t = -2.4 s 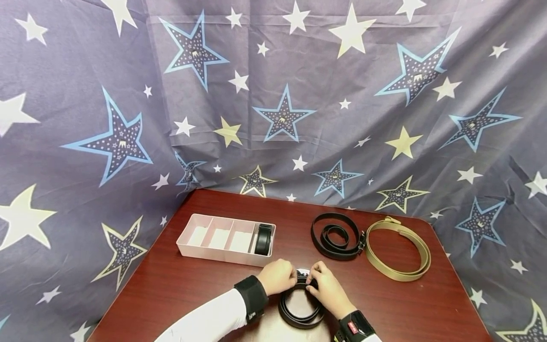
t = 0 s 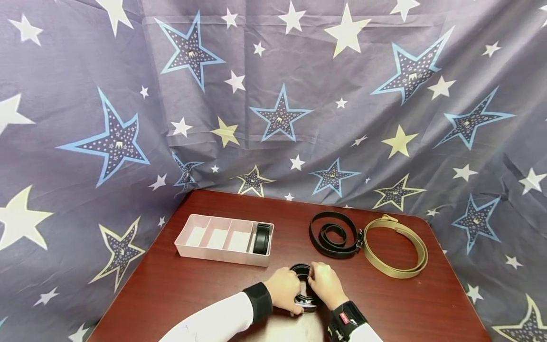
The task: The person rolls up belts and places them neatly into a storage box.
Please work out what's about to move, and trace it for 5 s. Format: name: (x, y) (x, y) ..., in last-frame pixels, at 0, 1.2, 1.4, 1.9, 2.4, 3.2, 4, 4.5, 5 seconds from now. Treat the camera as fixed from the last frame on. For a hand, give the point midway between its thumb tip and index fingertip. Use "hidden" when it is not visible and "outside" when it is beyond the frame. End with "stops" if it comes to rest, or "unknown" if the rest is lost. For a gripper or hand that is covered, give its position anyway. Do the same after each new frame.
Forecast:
black belt with silver buckle: (304, 288) (301, 288) (305, 286) (303, 284) (296, 279) (302, 294) (299, 296) stops
left hand: (286, 304) (288, 274) (287, 273) (286, 272) (279, 266) (284, 283) (284, 270) (296, 271) (289, 269)
right hand: (301, 275) (296, 297) (291, 298) (288, 319) unknown

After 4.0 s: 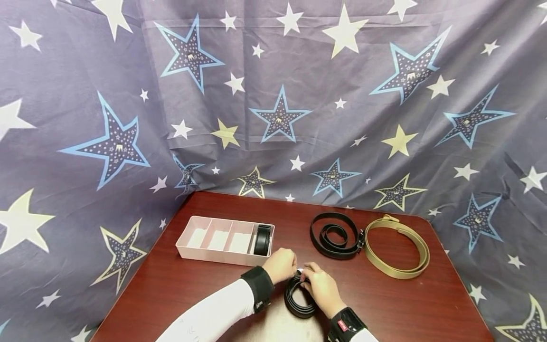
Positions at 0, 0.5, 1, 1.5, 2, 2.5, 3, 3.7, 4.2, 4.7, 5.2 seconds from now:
black belt with silver buckle: (300, 296) (301, 299) (303, 299) (310, 289) (308, 291) (311, 287) (309, 293) (312, 289) (311, 286) (299, 270) (302, 293)
left hand: (284, 271) (297, 271) (290, 270) (269, 299) (290, 320) (297, 306) (299, 284) (298, 278) (295, 274) (282, 261) (283, 282)
right hand: (292, 281) (292, 283) (296, 285) (305, 277) (303, 278) (303, 285) (303, 293) (298, 300) (291, 307) unknown

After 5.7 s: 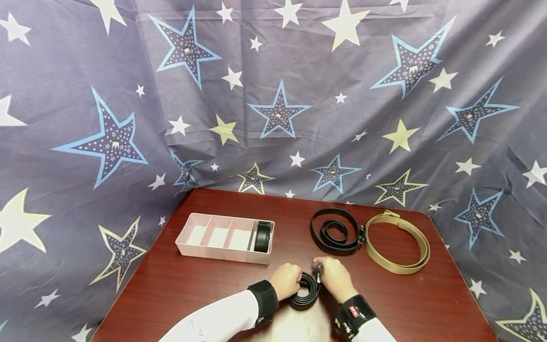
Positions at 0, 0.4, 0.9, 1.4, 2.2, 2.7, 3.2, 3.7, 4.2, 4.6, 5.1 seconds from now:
left hand: (286, 281) (285, 281) (290, 266) (300, 268) (288, 257) (279, 265) unknown
right hand: (308, 269) (293, 278) (293, 282) (291, 282) (292, 290) (304, 284) (302, 279) (304, 289) (301, 298) (300, 295) (294, 302)

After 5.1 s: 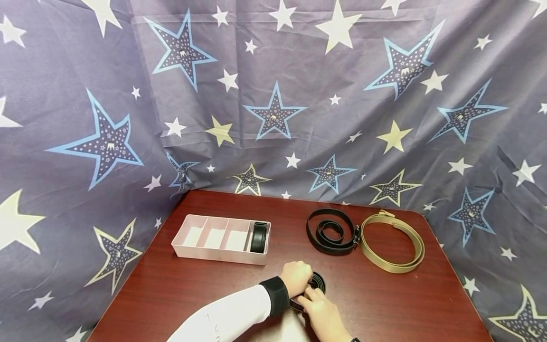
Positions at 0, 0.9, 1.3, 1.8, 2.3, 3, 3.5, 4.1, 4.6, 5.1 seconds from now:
black belt with silver buckle: (310, 289) (313, 287) (295, 270) (292, 275) (297, 297) (298, 300) stops
left hand: (296, 283) (295, 280) (282, 266) (280, 269) (285, 293) (285, 291) (282, 292) (293, 273) stops
right hand: (291, 302) (287, 297) (285, 321) (302, 323) (317, 296) (294, 287) (287, 291) stops

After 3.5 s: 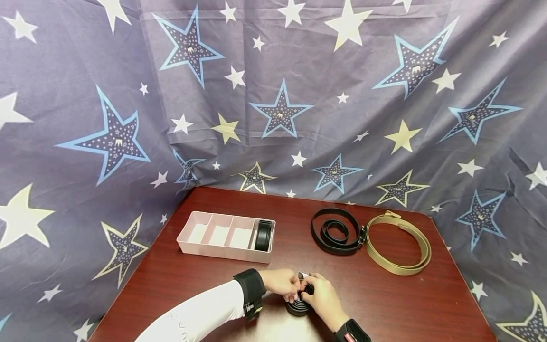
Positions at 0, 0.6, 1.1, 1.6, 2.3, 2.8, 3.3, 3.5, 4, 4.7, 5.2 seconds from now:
black belt with silver buckle: (299, 299) (298, 299) (298, 300) (298, 301) (304, 313) (305, 292) (304, 287) (304, 287) (306, 288) (305, 289) (309, 284)
left hand: (286, 291) (297, 272) (297, 273) (294, 272) (295, 255) (287, 260) (279, 286) (275, 287) (282, 289) (289, 289) (291, 289)
right hand: (291, 290) (290, 291) (289, 289) (289, 290) (291, 307) (294, 285) (293, 277) (294, 278) (294, 279) (297, 280) (316, 258)

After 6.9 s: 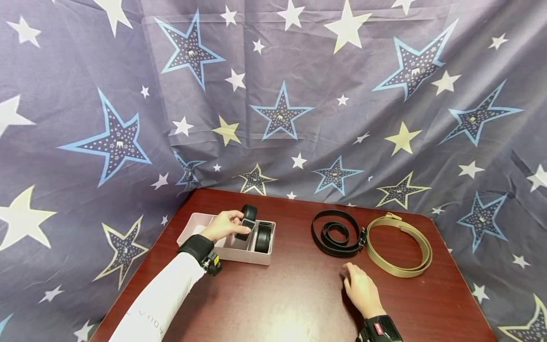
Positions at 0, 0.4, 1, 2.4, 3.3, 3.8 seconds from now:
black belt with silver buckle: (246, 222) (244, 236) stops
tan belt: (399, 245) (399, 245) (399, 245) (398, 245) (327, 302) (311, 299)
left hand: (238, 224) (231, 237) (232, 230) (261, 276) stops
right hand: (333, 272) (331, 272) (328, 274) (373, 266) (281, 308) (277, 294)

